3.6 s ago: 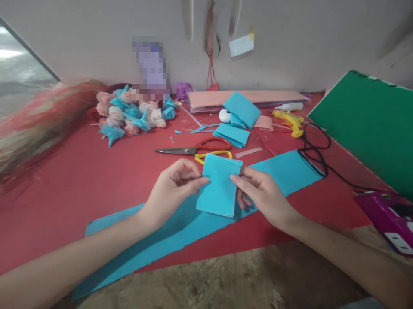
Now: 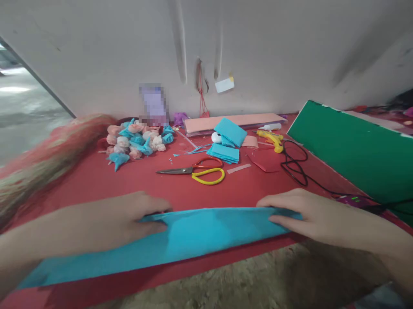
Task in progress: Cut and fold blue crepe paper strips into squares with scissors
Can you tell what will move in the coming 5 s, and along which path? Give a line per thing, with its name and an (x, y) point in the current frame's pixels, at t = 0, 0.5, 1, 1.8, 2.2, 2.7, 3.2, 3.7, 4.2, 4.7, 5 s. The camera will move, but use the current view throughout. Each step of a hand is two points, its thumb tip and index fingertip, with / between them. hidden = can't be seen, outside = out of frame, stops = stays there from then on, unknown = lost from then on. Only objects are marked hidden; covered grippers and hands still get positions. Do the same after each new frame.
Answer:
long blue crepe paper strip: (181, 235) (151, 239) (112, 226) (120, 230) stops
scissors with red and yellow handles: (192, 171) (192, 171) (192, 171) (192, 171) (192, 171) (192, 171) (192, 171) (192, 171) (192, 171) (192, 170) (227, 157)
left hand: (155, 221)/(166, 218) (182, 206)/(186, 201) (177, 205)/(188, 201) (188, 216)/(199, 209) (187, 217)/(199, 210) (188, 216)/(199, 210) (188, 216)/(200, 209) (187, 216)/(199, 209) (188, 216)/(199, 210) (189, 216)/(200, 208) (185, 211)/(194, 201)
right hand: (269, 215)/(254, 216) (211, 188)/(203, 186) (207, 170)/(193, 167) (217, 214)/(216, 213) (219, 211)/(218, 209) (228, 190)/(229, 195) (257, 162)/(268, 164) (253, 157)/(256, 159) (248, 151)/(242, 151) (198, 173)/(193, 166) (224, 165)/(223, 155)

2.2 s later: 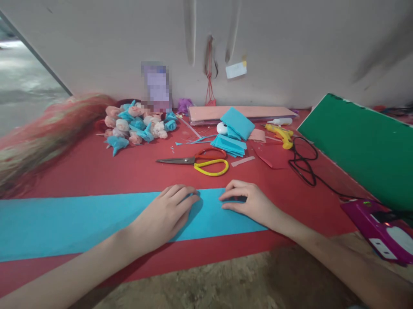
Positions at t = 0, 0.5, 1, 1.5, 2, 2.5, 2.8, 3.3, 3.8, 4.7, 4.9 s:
scissors with red and yellow handles: (194, 160) (194, 160) (194, 160) (194, 160) (194, 160) (195, 161) (235, 149) (307, 178) (293, 193) (281, 200) (279, 203)
left hand: (187, 209)/(200, 202) (188, 208)/(200, 202) (188, 207)/(200, 201) (187, 207)/(200, 201) (188, 208)/(200, 202) (189, 208)/(201, 201) (185, 203)/(195, 192) (186, 203)/(208, 192) (220, 193)/(227, 193) (223, 183)/(225, 188) (224, 181)/(228, 183)
right hand: (221, 205)/(219, 203) (232, 185)/(233, 190) (266, 157)/(277, 159) (260, 151)/(263, 154) (255, 145)/(249, 144) (201, 164)/(196, 156) (230, 157)/(229, 146) (292, 184)/(279, 160) (319, 194)/(284, 184) (299, 200)/(269, 193) (294, 199)/(265, 194)

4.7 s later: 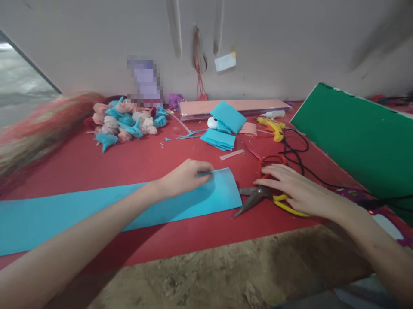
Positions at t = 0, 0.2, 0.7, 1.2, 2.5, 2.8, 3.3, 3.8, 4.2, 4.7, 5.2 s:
long blue crepe paper strip: (100, 204) (102, 205) (107, 202) (111, 202) (112, 202) (112, 202) (115, 202) (116, 202) (118, 202) stops
scissors with red and yellow handles: (266, 191) (264, 194) (264, 198) (262, 201) (262, 204) (261, 207) (265, 209) (252, 209) (254, 212) (243, 213) (244, 216)
left hand: (208, 176)/(211, 181) (210, 174)/(215, 176) (217, 188)/(224, 184) stops
right hand: (286, 191)/(256, 185) (280, 191)/(252, 187) (282, 194)/(252, 191) (281, 198)/(250, 194) (282, 201)/(255, 196) (279, 201)/(254, 198) (281, 207)/(259, 200) (272, 206)/(248, 200) (270, 208)/(251, 204) (256, 212)/(241, 204) (256, 215)/(245, 208)

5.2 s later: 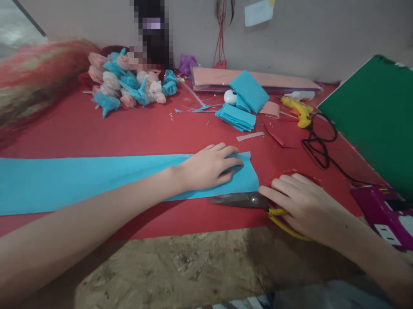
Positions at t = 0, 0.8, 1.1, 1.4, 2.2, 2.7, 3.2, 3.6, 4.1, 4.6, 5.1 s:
long blue crepe paper strip: (126, 173) (125, 174) (124, 173) (124, 168) (157, 197) (159, 199) stops
scissors with red and yellow handles: (264, 202) (255, 204) (255, 203) (264, 203) (285, 200) (269, 196) (271, 198) (276, 201) (256, 198) (259, 203) (245, 202)
left hand: (233, 172)/(240, 165) (233, 172)/(241, 165) (234, 173)/(241, 165) (221, 169)/(236, 162) (205, 177)/(216, 171) stops
right hand: (276, 202)/(262, 194) (268, 198)/(254, 195) (271, 198)/(246, 190) (285, 200)/(252, 189) (302, 199)/(273, 184) (288, 195)/(256, 180) (292, 193)/(260, 185) (288, 201)/(265, 186) (273, 194)/(248, 183) (274, 199)/(251, 191) (254, 203)/(239, 188)

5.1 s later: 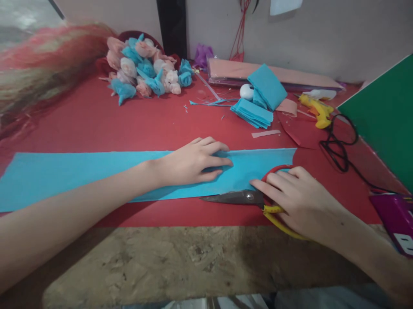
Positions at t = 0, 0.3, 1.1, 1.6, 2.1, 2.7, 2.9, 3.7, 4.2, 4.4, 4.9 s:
long blue crepe paper strip: (174, 191) (175, 191) (173, 192) (174, 191) (175, 191) (199, 187) (202, 187) stops
scissors with red and yellow handles: (259, 199) (258, 200) (249, 201) (243, 203) (245, 204) (283, 202) (283, 203) (265, 200) stops
right hand: (269, 200)/(253, 185) (272, 192)/(254, 189) (257, 201)/(245, 186) (256, 197)/(242, 192) (264, 197)/(236, 188) (298, 199)/(268, 186) (303, 207)/(267, 186) (280, 194)/(252, 181) (282, 197)/(262, 191) (278, 200)/(258, 184) (280, 199)/(257, 184)

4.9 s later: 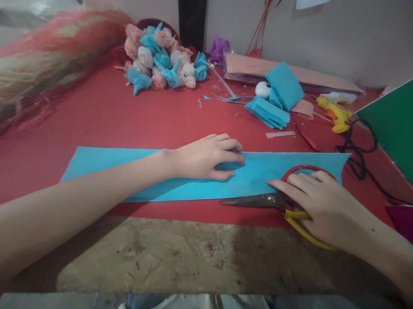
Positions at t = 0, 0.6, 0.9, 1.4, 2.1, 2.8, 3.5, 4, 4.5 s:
long blue crepe paper strip: (215, 184) (216, 184) (215, 184) (215, 184) (215, 184) (233, 180) (254, 179) stops
scissors with red and yellow handles: (281, 203) (264, 199) (267, 203) (272, 205) (253, 203) (270, 202) (296, 206) (286, 202) (285, 205)
right hand: (295, 201)/(271, 184) (280, 197)/(254, 181) (286, 198)/(261, 186) (283, 206)/(263, 190) (277, 198)/(251, 190) (291, 198)/(258, 187) (313, 202)/(278, 187) (300, 198)/(270, 183) (301, 197)/(268, 187)

